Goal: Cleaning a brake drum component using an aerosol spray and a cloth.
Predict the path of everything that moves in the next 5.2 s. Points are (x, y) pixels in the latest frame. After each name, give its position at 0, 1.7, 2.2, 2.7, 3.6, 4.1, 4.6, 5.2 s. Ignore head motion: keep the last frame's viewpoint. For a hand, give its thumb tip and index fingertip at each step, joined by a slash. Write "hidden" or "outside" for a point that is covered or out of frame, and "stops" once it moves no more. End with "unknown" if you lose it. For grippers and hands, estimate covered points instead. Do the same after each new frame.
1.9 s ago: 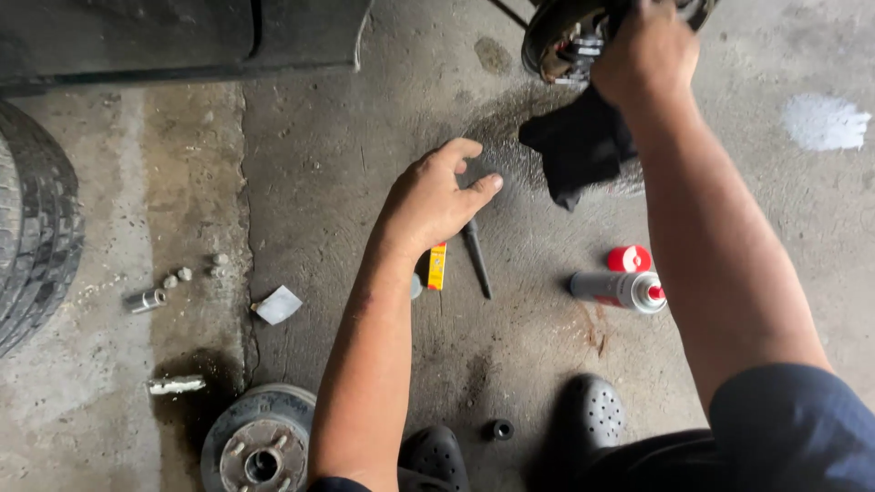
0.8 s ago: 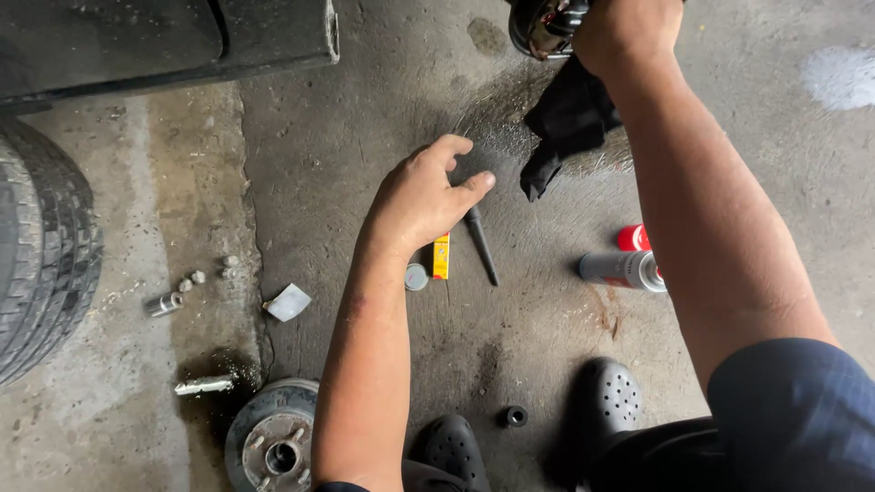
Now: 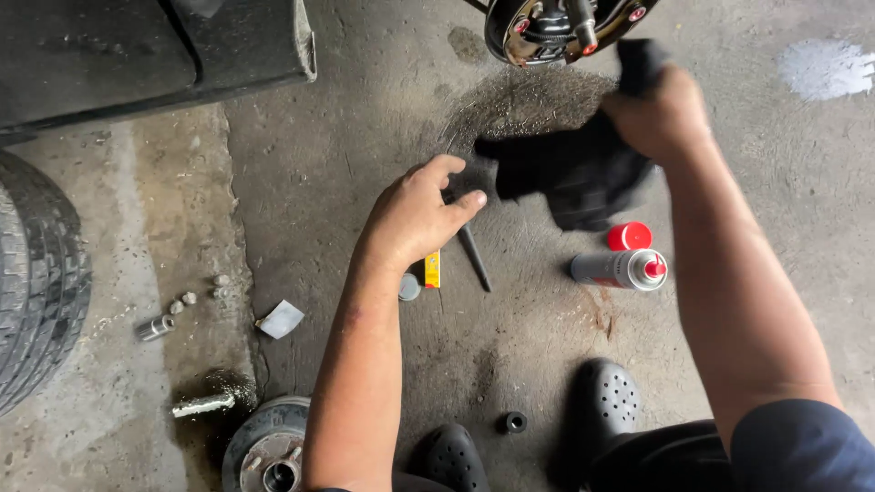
black cloth: (581, 164) hidden (549, 96) (530, 113) (499, 141) hidden hidden (454, 230)
left hand: (481, 192)/(455, 157) (473, 214)/(448, 187) (474, 218)/(450, 191) (482, 216)/(457, 188) (479, 227)/(454, 201) (467, 206)/(442, 183) (521, 414)/(516, 412) (486, 271)/(447, 224)

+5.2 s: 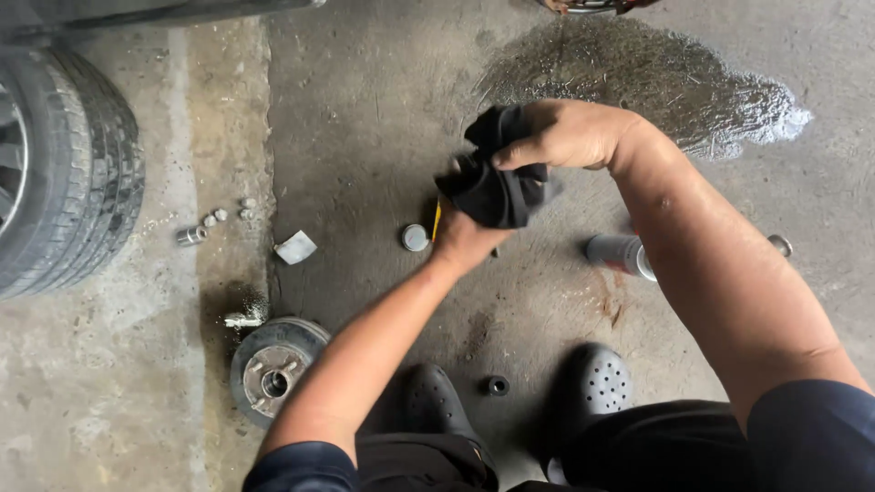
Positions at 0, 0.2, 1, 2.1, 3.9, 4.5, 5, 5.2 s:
black cloth: (498, 175) (478, 145) (432, 138) outside hidden (547, 161) (545, 49) (569, 96)
left hand: (524, 223)/(492, 170) (470, 195)/(458, 165) (372, 123)/(377, 113) (571, 63)/(576, 25) unknown
right hand: (504, 161)/(510, 153) (512, 125)/(510, 127) (525, 165)/(526, 154) (570, 38)/outside unknown

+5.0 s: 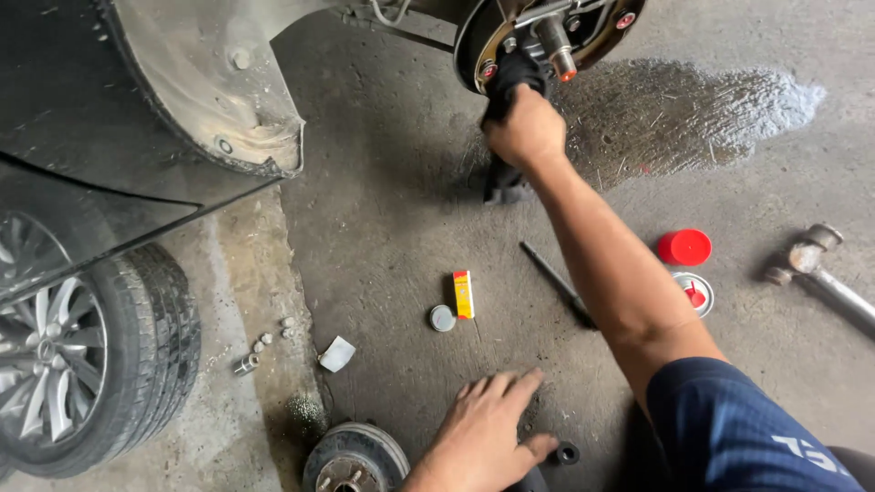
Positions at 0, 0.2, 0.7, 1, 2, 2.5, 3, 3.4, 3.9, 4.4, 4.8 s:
black cloth: (507, 116) (545, 148) (494, 161) (494, 153) (496, 130) (492, 142) (496, 125) (502, 114) (490, 119) (536, 150) (549, 133)
left hand: (546, 446)/(526, 368) (537, 458)/(519, 387) (546, 445)/(529, 374) stops
right hand: (499, 120)/(521, 97) (527, 94)/(554, 81) (493, 94)/(509, 70) (494, 102)/(516, 71) (485, 134)/(484, 101) (480, 127)/(484, 105) (492, 135)/(490, 104) (494, 124)/(505, 93) (481, 136)/(487, 104) (548, 124)/(551, 79) (555, 69)/(552, 52)

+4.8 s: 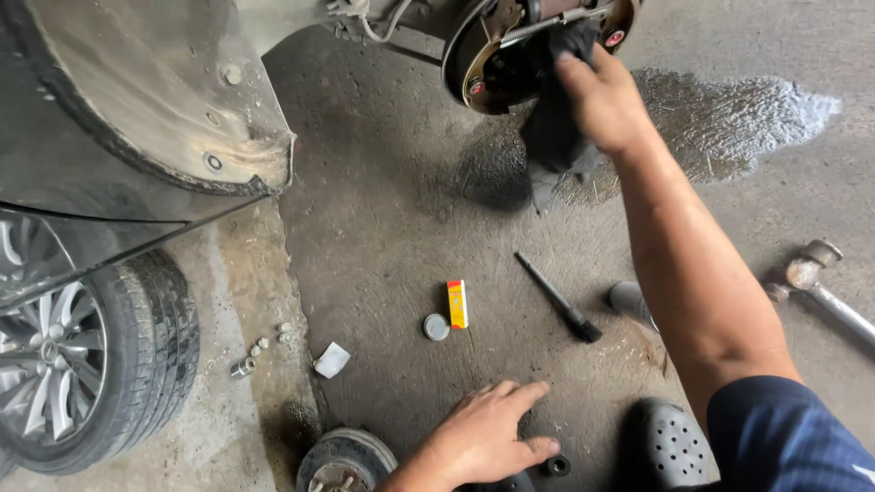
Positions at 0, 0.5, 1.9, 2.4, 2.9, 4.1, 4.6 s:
black cloth: (554, 134) (532, 118) (566, 66) (575, 66) (599, 75) (519, 153) (593, 122)
right hand: (560, 69)/(555, 52) (559, 53)/(550, 59) (561, 109)/(573, 78) (565, 106)/(574, 80) (592, 125)/(605, 98) (512, 149)/(524, 110) (572, 112)/(593, 88)

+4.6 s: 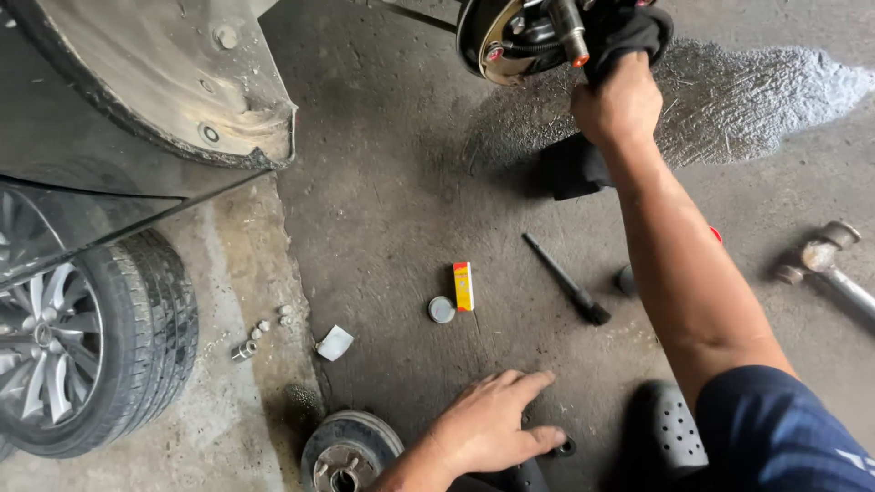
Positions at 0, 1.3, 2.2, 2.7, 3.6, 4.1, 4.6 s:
black cloth: (599, 102) (491, 165) (567, 160) (483, 240) (490, 254) (575, 177) (643, 110)
left hand: (557, 436)/(544, 370) (561, 438)/(550, 368) (557, 433)/(545, 364) (479, 298)/(476, 298) (372, 279)/(390, 286) (484, 315)/(480, 290) (497, 344)/(479, 308)
right hand: (578, 91)/(601, 66) (483, 126)/(500, 101) (568, 134)/(587, 116) (524, 196)/(491, 209) (544, 227)/(519, 215) (552, 123)/(545, 82) (555, 90)/(529, 74)

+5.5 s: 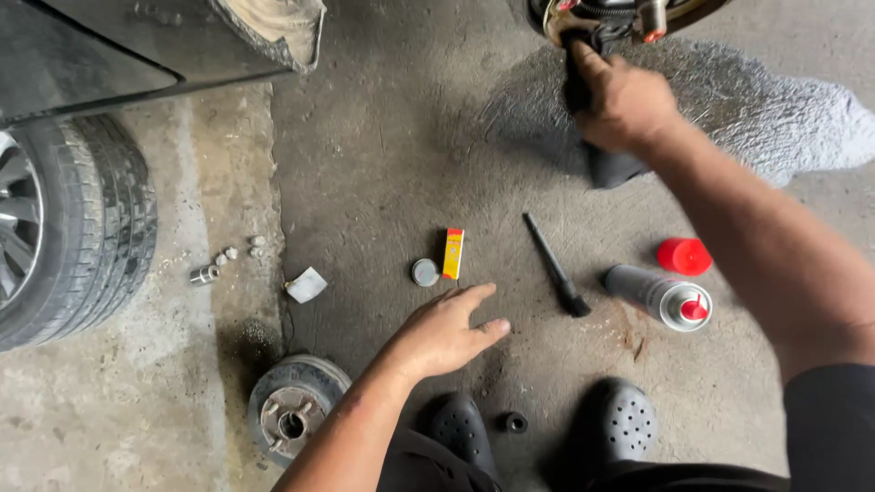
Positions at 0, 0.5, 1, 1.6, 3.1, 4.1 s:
black cloth: (599, 137) (561, 155) (573, 152) (550, 100) (572, 121) (528, 162)
left hand: (510, 330)/(492, 288) (513, 338)/(494, 295) (511, 346)/(491, 301) (510, 356)/(494, 310) (512, 348)/(498, 307) (509, 320)/(488, 272)
right hand: (582, 111)/(573, 37) (534, 100)/(545, 24) (551, 96)/(555, 20) (531, 84)/outside (582, 107)/(586, 37) (540, 134)/(543, 75)

